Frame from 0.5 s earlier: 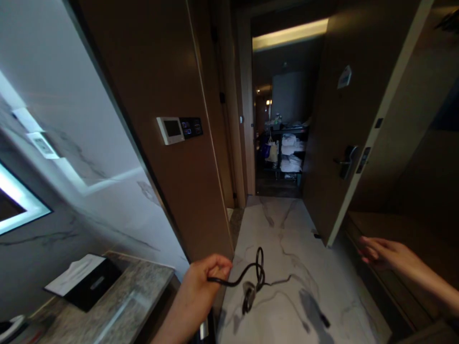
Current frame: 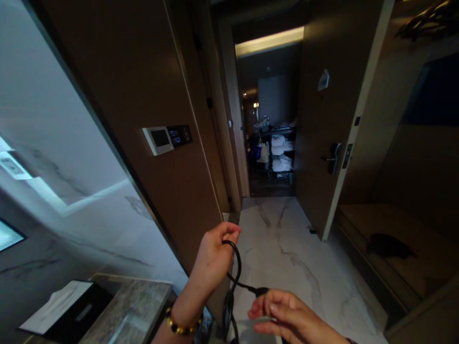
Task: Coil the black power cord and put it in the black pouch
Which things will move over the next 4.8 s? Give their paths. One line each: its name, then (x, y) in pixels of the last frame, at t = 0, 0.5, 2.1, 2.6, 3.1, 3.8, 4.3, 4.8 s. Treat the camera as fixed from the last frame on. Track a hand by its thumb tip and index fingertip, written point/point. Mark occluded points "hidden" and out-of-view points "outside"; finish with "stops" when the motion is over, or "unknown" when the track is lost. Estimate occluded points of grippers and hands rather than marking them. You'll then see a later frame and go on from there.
black hair dryer with power cord: (235, 283) (281, 259) (311, 288) (273, 261) (281, 281) (269, 326) (269, 292) (286, 276)
left hand: (236, 230)/(239, 232) (225, 237)/(227, 235) unknown
right hand: (269, 314)/(261, 316) (302, 271)/(293, 285) outside unknown

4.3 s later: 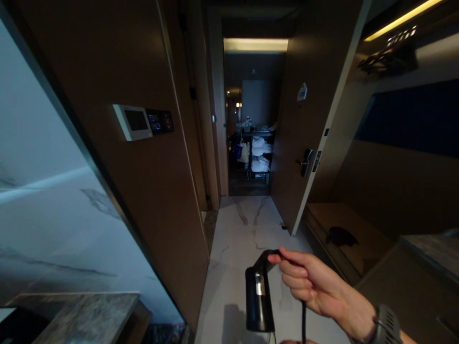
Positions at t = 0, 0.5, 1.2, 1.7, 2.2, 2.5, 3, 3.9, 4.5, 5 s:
black hair dryer with power cord: (263, 285) (279, 268) (247, 313) (250, 283) (250, 282) (252, 254) (250, 256) (263, 265) (244, 303) (248, 301)
right hand: (282, 251)/(274, 260) (283, 241)/(280, 254) (261, 257)/(266, 281) (271, 256)/(281, 271) (249, 263)/(257, 282) (252, 254)/(252, 267) (245, 260)/(240, 263) (258, 240)/(262, 247) (231, 295)/(238, 299) (241, 295)/(245, 306)

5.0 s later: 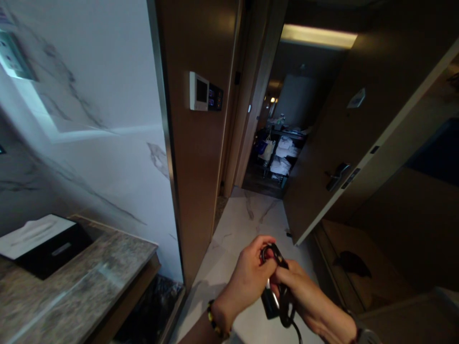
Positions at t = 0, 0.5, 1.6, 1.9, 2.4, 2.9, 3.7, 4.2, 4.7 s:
black hair dryer with power cord: (278, 285) (290, 256) (277, 270) (291, 244) (278, 273) (266, 275) (285, 255) (277, 279) (280, 267)
right hand: (272, 277)/(273, 288) (290, 252)/(290, 258) (267, 250)/(278, 272) (290, 236)/(300, 249) (272, 295)/(276, 297) (257, 273)/(254, 267) (277, 245)/(288, 264) (268, 293)/(267, 300) (270, 266)/(283, 295)

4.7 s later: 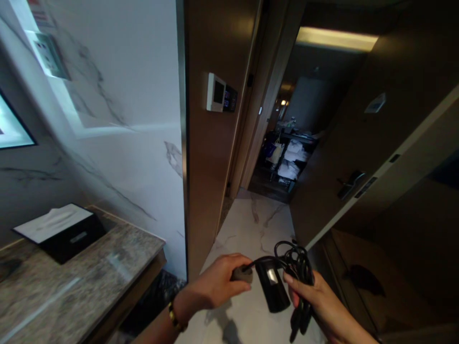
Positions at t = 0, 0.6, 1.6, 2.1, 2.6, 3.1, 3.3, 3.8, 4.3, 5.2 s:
black hair dryer with power cord: (293, 275) (285, 286) (287, 291) (283, 285) (282, 287) (283, 285) (285, 287) (285, 283) (284, 285) (280, 274)
left hand: (252, 291)/(257, 275) (276, 268)/(285, 272) (272, 264)/(265, 272) (269, 283)/(259, 290) (267, 281)/(260, 306) (270, 282)/(263, 305) (275, 294)/(278, 316) (271, 282)/(268, 300) (277, 298)/(275, 321) (268, 279)/(269, 297)
right hand: (283, 273)/(295, 306) (269, 296)/(276, 299) (278, 298)/(274, 305) (277, 292)/(279, 308) (272, 284)/(281, 309) (272, 286)/(283, 313) (275, 287)/(288, 319) (272, 282)/(280, 297) (270, 287)/(278, 301) (271, 272)/(274, 290)

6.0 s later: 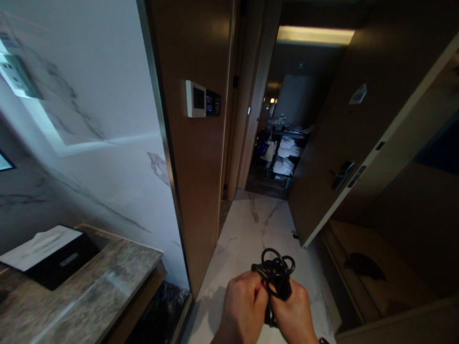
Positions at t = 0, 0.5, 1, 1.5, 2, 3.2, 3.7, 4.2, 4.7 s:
black hair dryer with power cord: (275, 279) (283, 285) (262, 321) (262, 311) (253, 300) (277, 280) (278, 287) (275, 288) (261, 286)
left hand: (261, 284)/(263, 300) (273, 330)/(264, 337) (285, 288)/(274, 298) (275, 274)/(266, 282) (263, 288)/(260, 291) (269, 284)/(274, 280) (270, 288)/(271, 293) (264, 299)/(260, 313) (261, 310)/(255, 325)
right hand: (266, 279)/(267, 295) (274, 278)/(280, 290) (273, 316)/(268, 318) (287, 301)/(282, 311) (284, 308)/(265, 295) (272, 283)/(279, 292) (270, 288)/(275, 294) (276, 294)/(269, 278) (273, 299)/(258, 269)

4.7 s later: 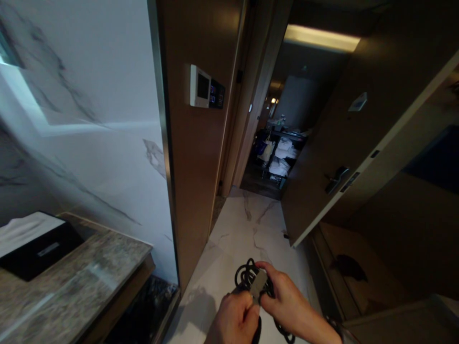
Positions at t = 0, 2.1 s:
left hand: (255, 309)/(248, 325) (242, 287)/(246, 283)
right hand: (267, 299)/(253, 268) (261, 287)/(256, 276)

